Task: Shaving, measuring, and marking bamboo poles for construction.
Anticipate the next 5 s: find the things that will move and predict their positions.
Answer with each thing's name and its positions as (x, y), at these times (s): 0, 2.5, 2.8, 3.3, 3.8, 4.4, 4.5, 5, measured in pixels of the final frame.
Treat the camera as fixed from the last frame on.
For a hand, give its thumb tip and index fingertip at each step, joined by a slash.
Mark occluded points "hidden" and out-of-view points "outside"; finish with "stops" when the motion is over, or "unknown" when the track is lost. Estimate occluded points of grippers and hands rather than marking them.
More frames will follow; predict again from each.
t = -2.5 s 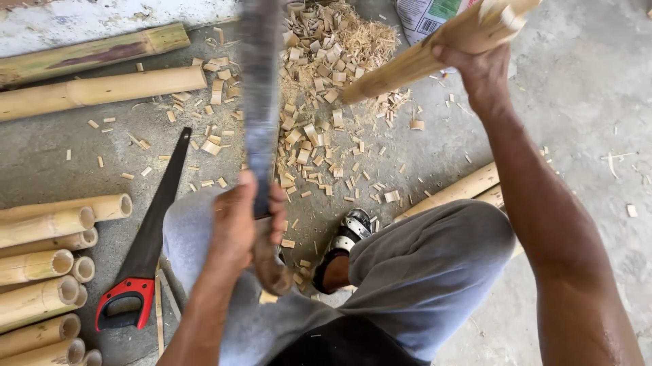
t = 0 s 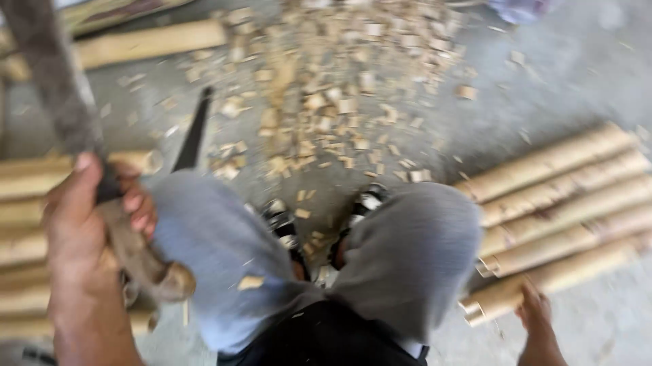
machete with wooden handle: (87, 142) (198, 233) stops
pale bamboo pole with a middle node: (120, 47) (89, 42) (102, 38) (162, 50) (270, 105) (298, 99) (300, 98) (297, 113)
right hand: (520, 282)/(520, 289) (166, 51)/(153, 22) (158, 57)/(148, 25) (258, 67)/(246, 27) (348, 135)/(346, 106) (362, 134)/(366, 99) (364, 131)/(369, 97) (341, 133)/(342, 104)

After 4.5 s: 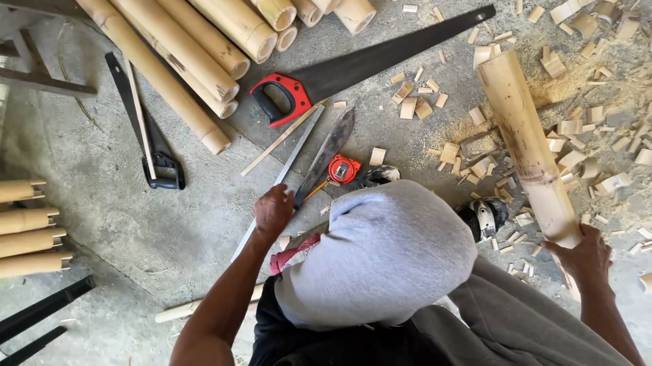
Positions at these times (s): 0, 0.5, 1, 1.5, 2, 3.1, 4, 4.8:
pale bamboo pole with a middle node: (530, 161) (524, 181) (537, 182) stops
red tape measure: (342, 170) (331, 177) (433, 101) (531, 206) (504, 210) (554, 290) hidden hidden
left hand: (292, 192)/(288, 189) (351, 199)/(349, 177) (472, 161)/(509, 97) (555, 207)/(569, 197) (542, 207)/(527, 199) (474, 71)/(471, 73) (314, 86)/(305, 80) (310, 200)/(310, 197)
right hand: (541, 247)/(580, 229) (536, 237)/(572, 222) (573, 205)/(533, 151) (557, 232)/(589, 198) (522, 220)/(545, 199) (554, 290)/(556, 282) unknown

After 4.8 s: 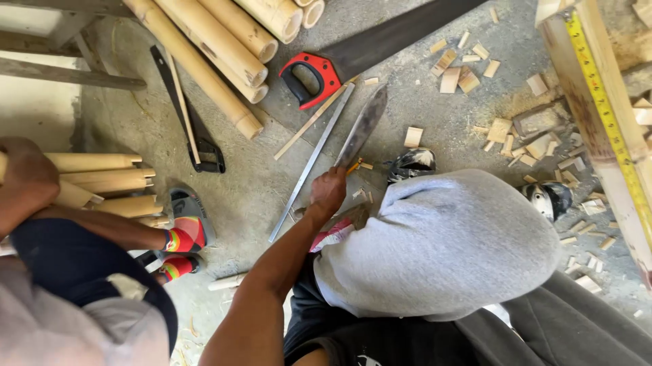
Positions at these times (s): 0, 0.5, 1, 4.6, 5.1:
red tape measure: hidden outside outside hidden (612, 338)
yellow pencil: (354, 168) (357, 166) (404, 61) outside outside
left hand: (341, 178)/(341, 175) (344, 177)/(344, 173) (407, 58)/(402, 55) (579, 21)/(576, 21) outside

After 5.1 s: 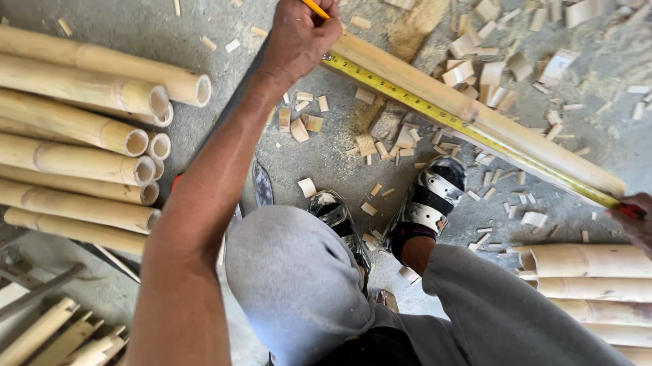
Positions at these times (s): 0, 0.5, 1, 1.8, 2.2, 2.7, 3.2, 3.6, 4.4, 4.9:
red tape measure: (629, 211) (619, 186) (610, 178) (607, 175) stops
yellow pencil: (315, 7) (497, 30) (605, 120) (593, 120) (589, 125) (589, 128) stops
left hand: (338, 19)/(335, 22) (505, 79)/(498, 79) (610, 148)/(603, 147) (602, 145)/(588, 149) (600, 147)/(586, 152) (599, 150)/(585, 152) (597, 151)/(585, 153) (591, 150)/(583, 154) stops
right hand: (613, 207)/(630, 206) (600, 187)/(610, 182) (588, 176)/(596, 171) (584, 178)/(596, 163) stops

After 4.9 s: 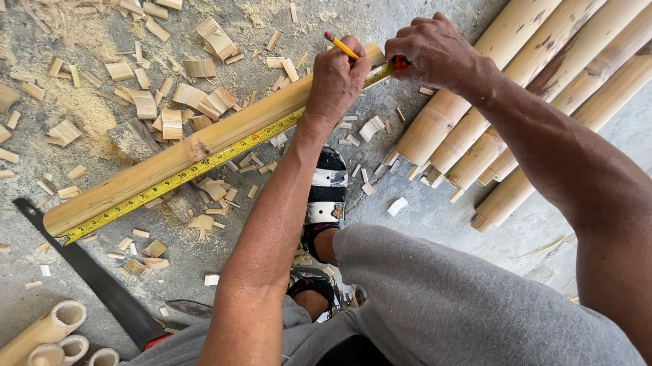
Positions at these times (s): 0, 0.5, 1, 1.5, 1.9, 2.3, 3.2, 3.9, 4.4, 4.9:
pale bamboo pole with a middle node: (213, 139) (213, 139) (213, 139) (213, 139) (213, 139) (225, 138) (328, 134) (329, 142) stops
red tape measure: (399, 63) (405, 67) (408, 148) (283, 207) (243, 240) (223, 283) (202, 273) stops
yellow pencil: (342, 46) (332, 51) (222, 190) (221, 231) (210, 248) (200, 266) (147, 257) (174, 231) (179, 228) (179, 226)
left hand: (363, 54)/(363, 62) (363, 58)/(361, 69) (240, 184)/(255, 190) (243, 229)/(250, 235) (223, 247)/(238, 239) (227, 275)/(213, 279) (162, 241)/(166, 237) (192, 214)/(190, 214) (198, 214)/(196, 212) (200, 212)/(198, 212)
right hand: (392, 78)/(388, 59) (396, 79)/(394, 62) (399, 152)/(396, 145) (288, 224)/(274, 204) (239, 243)/(230, 219) (235, 157)/(201, 127) (322, 162)/(291, 136) (312, 170)/(282, 143) stops

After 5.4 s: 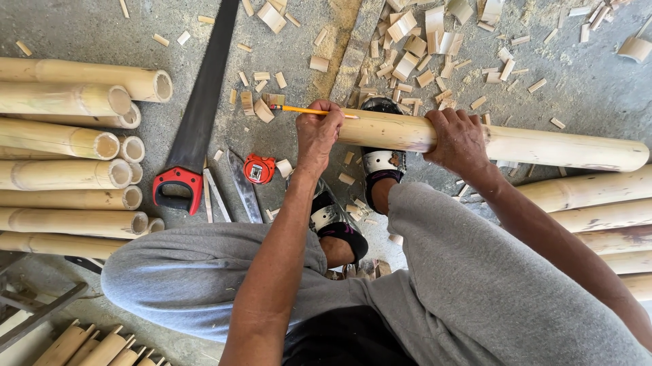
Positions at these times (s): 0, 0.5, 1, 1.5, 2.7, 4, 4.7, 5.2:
pale bamboo pole with a middle node: (491, 142) (495, 140) (498, 132) (498, 135) (495, 139) (484, 122) (483, 129) (483, 131)
yellow pencil: (314, 111) (318, 114) (317, 116) (315, 110) (310, 122) (305, 136) (302, 121) (299, 122)
left hand: (341, 113)/(340, 113) (345, 116)/(343, 116) (343, 117)/(341, 117) (342, 112)/(340, 110) (337, 122)/(336, 121) (328, 136)/(327, 139) (327, 122)/(328, 124) (326, 120)/(324, 121)
right hand: (428, 156)/(428, 119) (429, 157)/(429, 118) (430, 152)/(427, 110) (424, 157)/(423, 110) (418, 161)/(413, 117) (418, 149)/(415, 103) (421, 152)/(414, 109) (417, 157)/(413, 109)

